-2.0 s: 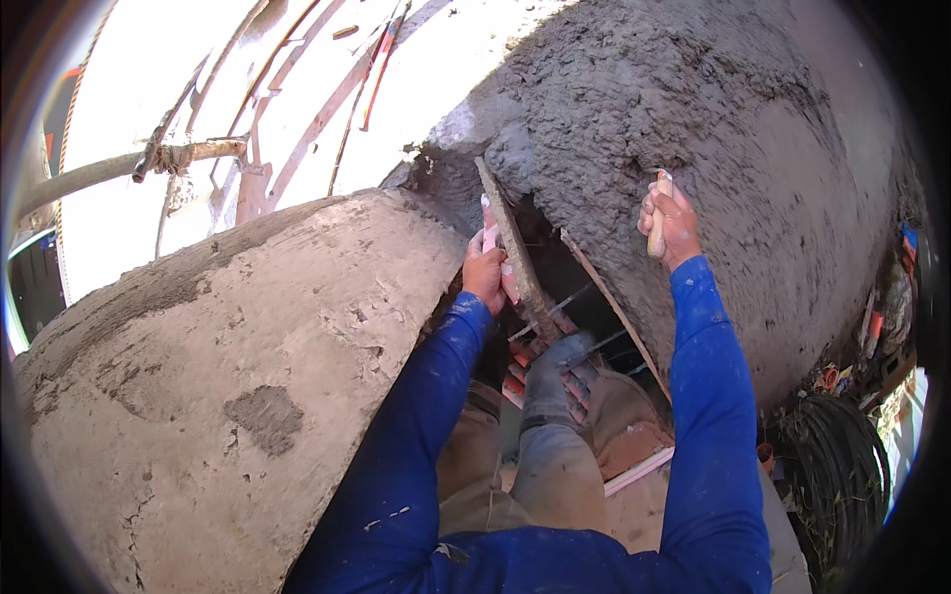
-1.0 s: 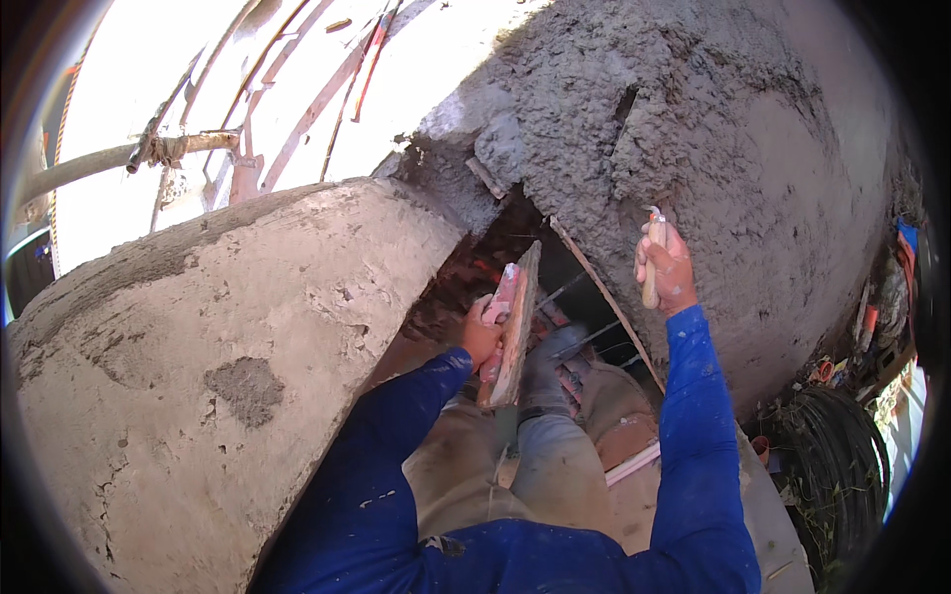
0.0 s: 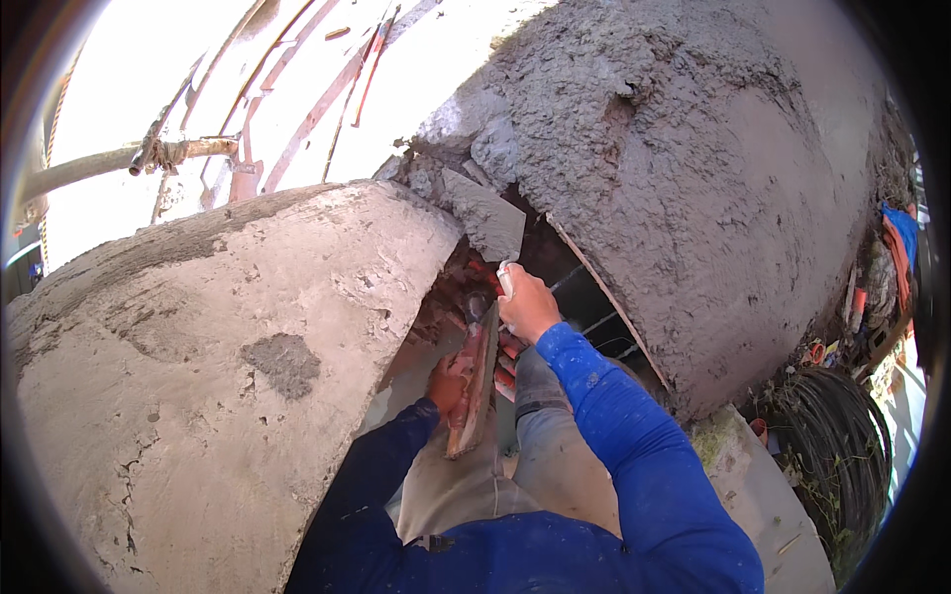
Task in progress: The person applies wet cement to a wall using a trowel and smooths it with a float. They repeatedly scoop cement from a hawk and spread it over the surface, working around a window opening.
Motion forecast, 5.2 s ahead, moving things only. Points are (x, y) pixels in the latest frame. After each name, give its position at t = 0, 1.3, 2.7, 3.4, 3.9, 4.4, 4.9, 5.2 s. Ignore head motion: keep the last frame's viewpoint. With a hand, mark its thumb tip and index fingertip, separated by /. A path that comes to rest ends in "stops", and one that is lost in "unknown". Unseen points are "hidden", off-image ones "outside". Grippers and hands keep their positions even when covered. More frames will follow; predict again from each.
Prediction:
steel trowel with wooden handle: (498, 255) (644, 239) (609, 148) (574, 177) (479, 164) (624, 142) (737, 182) (690, 164)
wooden float with pink handle: (474, 380) (466, 367) (475, 349) (505, 243) (514, 264) (500, 254) (495, 247) (494, 246)
left hand: (463, 377)/(458, 351) (456, 368)/(453, 344) (461, 352)/(455, 322) (500, 252)/(491, 227) (502, 260)/(485, 230) (492, 267)/(474, 237) (487, 246)/(477, 226) (487, 245)/(476, 227)
right hand: (502, 299)/(510, 273) (634, 276)/(635, 272) (602, 173)/(601, 165) (593, 220)/(584, 204) (505, 203)/(508, 191) (634, 202)/(636, 165) (723, 210)/(728, 198) (676, 190)/(679, 176)

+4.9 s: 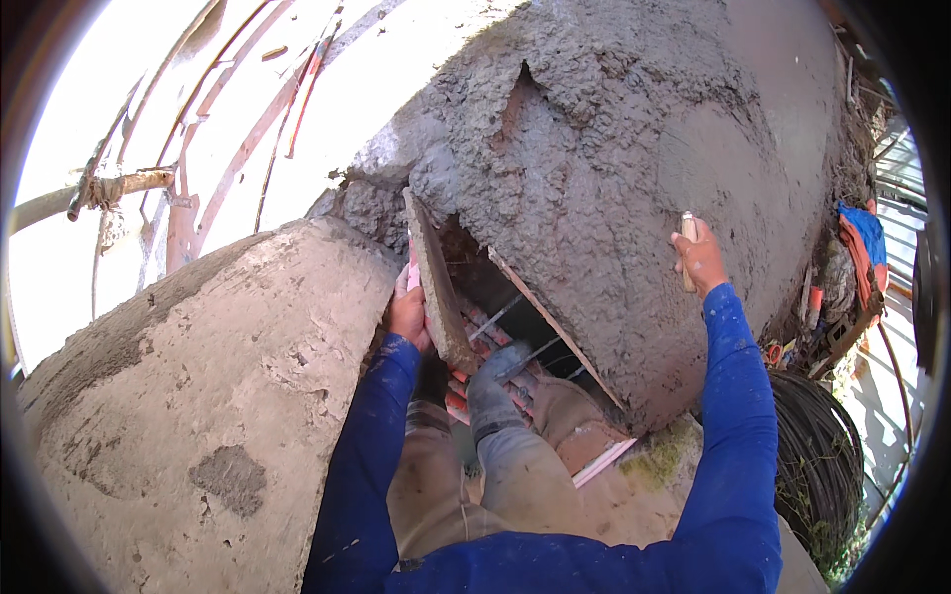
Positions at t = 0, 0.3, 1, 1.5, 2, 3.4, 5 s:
steel trowel with wooden handle: (688, 205) (639, 189) (576, 138) (607, 155) (433, 237) (451, 303) (454, 282)
wooden float with pink handle: (435, 282) (434, 281) (434, 284) (444, 286) (468, 371) (429, 404) (405, 394)
left hand: (427, 283)/(416, 261) (427, 282)/(415, 262) (429, 284)/(417, 263) (437, 304)/(419, 269) (451, 354)/(438, 324) (422, 390)/(414, 365) (399, 387)/(394, 360)
right hand: (673, 234)/(678, 221) (623, 217)/(626, 201) (571, 155)/(570, 143) (604, 199)/(599, 163) (446, 301)/(447, 252) (450, 347)/(456, 320) (443, 330)/(452, 309)

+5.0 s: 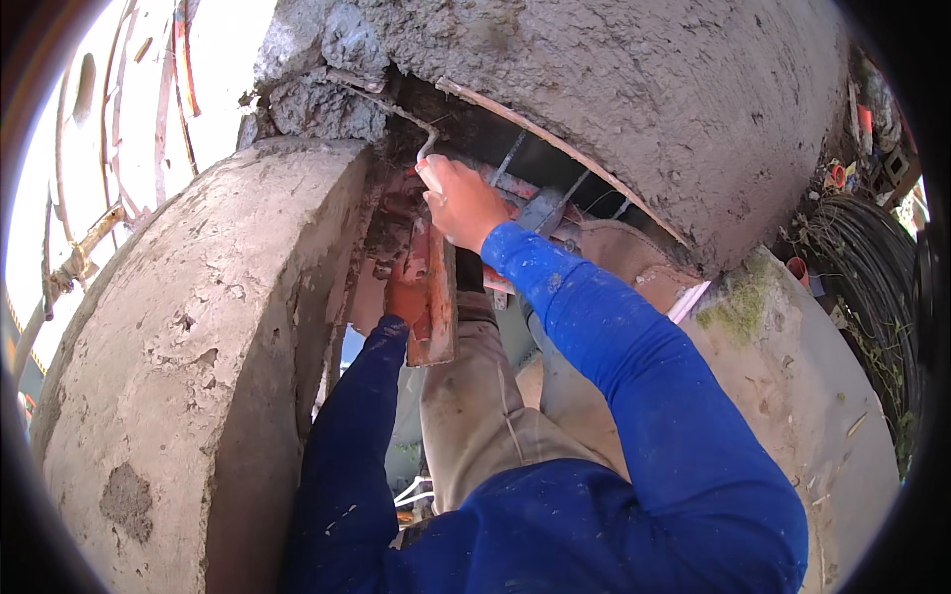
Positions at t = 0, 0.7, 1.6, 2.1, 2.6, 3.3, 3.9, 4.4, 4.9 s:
steel trowel with wooden handle: (425, 137) (461, 146) (618, 268) (562, 119) (688, 5) outside (627, 108) (594, 38) (583, 68)
wooden float with pink handle: (432, 285) (444, 293) (453, 269) (459, 127) (398, 231) (399, 246) (404, 255) (419, 254) (407, 249)
left hand: (423, 279)/(409, 252) (429, 297)/(411, 266) (447, 293)/(442, 268) (451, 139)/(449, 117) (377, 229)/(381, 198) (386, 245)/(379, 220) (396, 259)/(385, 236) (400, 258)/(390, 235) (392, 259)/(378, 231)
right hand: (432, 197)/(435, 169) (468, 212)/(468, 181) (626, 336)/(628, 308) (626, 199)/(631, 171) (678, 64)/(692, 59) (568, 2)/outside (556, 129)/(574, 133) (581, 129)/(597, 110) (636, 118)/(652, 111)

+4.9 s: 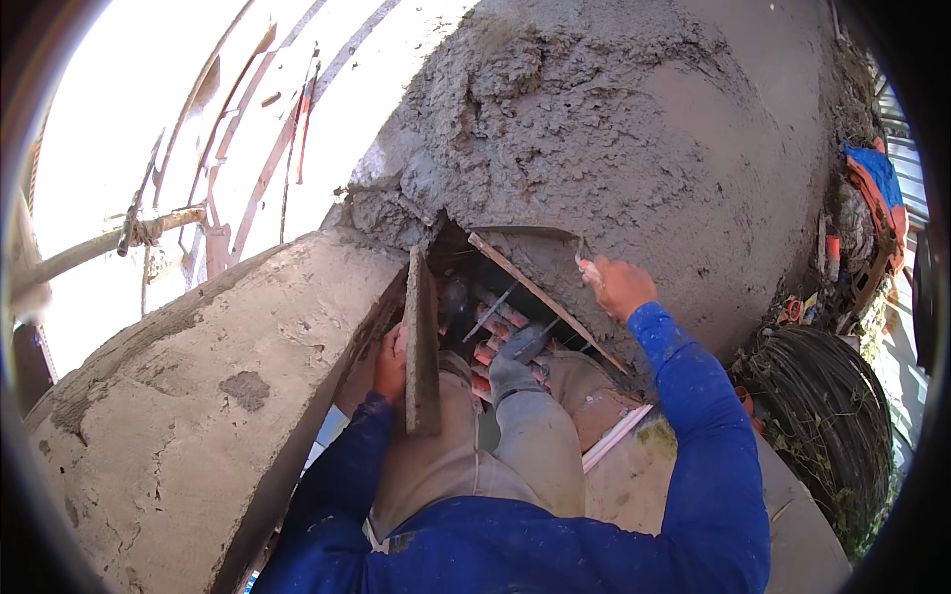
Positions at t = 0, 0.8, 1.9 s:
steel trowel with wooden handle: (562, 241) (539, 160) (495, 182)
wooden float with pink handle: (421, 342) (444, 300) (438, 351)
left hand: (409, 346)/(403, 324) (439, 309)/(427, 283) (428, 365)/(420, 335)
right hand: (589, 278)/(604, 273) (564, 194)/(586, 195) (490, 239)/(504, 224)

